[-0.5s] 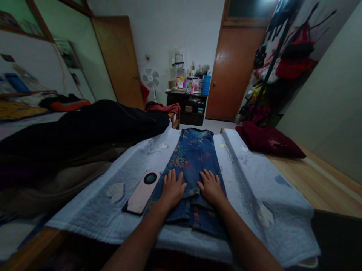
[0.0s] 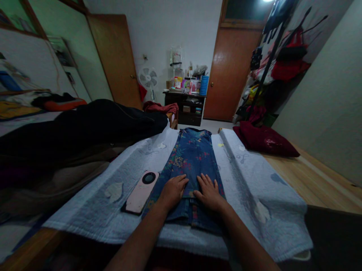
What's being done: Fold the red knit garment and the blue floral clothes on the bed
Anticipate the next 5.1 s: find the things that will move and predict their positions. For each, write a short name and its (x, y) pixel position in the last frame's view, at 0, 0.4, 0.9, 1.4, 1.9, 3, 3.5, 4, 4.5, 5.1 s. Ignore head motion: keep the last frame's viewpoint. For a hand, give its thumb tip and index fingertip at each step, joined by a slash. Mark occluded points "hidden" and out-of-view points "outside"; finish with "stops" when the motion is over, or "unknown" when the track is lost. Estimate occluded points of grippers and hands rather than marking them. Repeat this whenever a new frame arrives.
left hand: (183, 186)/(190, 181) (188, 184)/(187, 181) (188, 185)/(190, 176) (188, 185)/(190, 176) (191, 187)/(190, 176) (189, 186)/(190, 177) (184, 191)/(185, 180) (192, 191)/(194, 181) stops
right hand: (195, 191)/(197, 177) (195, 190)/(197, 177) (195, 191)/(197, 178) (196, 194)/(198, 180) (202, 194)/(202, 183) (193, 196)/(194, 182) (194, 196)/(194, 183) (197, 196)/(194, 182) (196, 193)/(195, 182) (196, 181)/(197, 170)

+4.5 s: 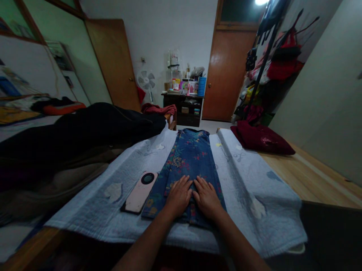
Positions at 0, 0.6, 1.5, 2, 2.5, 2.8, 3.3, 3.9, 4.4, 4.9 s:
left hand: (190, 190)/(193, 182) (190, 191)/(193, 182) (190, 191)/(193, 182) (191, 190)/(193, 182) (190, 190)/(193, 182) (190, 190)/(193, 182) (191, 190)/(193, 182) (192, 192)/(194, 183) (189, 191)/(189, 180) (184, 192)/(178, 181)
right hand: (194, 192)/(193, 181) (194, 180)/(195, 170) (201, 166)/(205, 160) (203, 177)/(206, 168) (204, 189)/(208, 178) (206, 194)/(208, 183) (203, 202)/(205, 190) (199, 206)/(197, 188) unknown

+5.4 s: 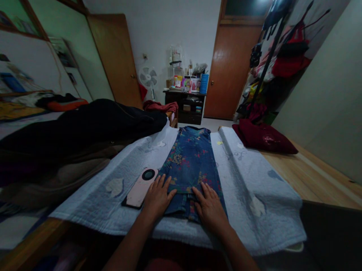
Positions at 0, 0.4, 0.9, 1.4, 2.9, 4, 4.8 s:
left hand: (175, 190)/(170, 178) (188, 197)/(190, 184) (189, 203)/(193, 187) (190, 204)/(195, 188) (187, 214)/(195, 192) (165, 205)/(180, 188) (175, 200)/(187, 193)
right hand: (196, 202)/(193, 188) (198, 203)/(193, 188) (197, 207)/(194, 188) (207, 206)/(207, 191) (205, 199)/(201, 199) (202, 198)/(193, 190) (216, 200)/(207, 194)

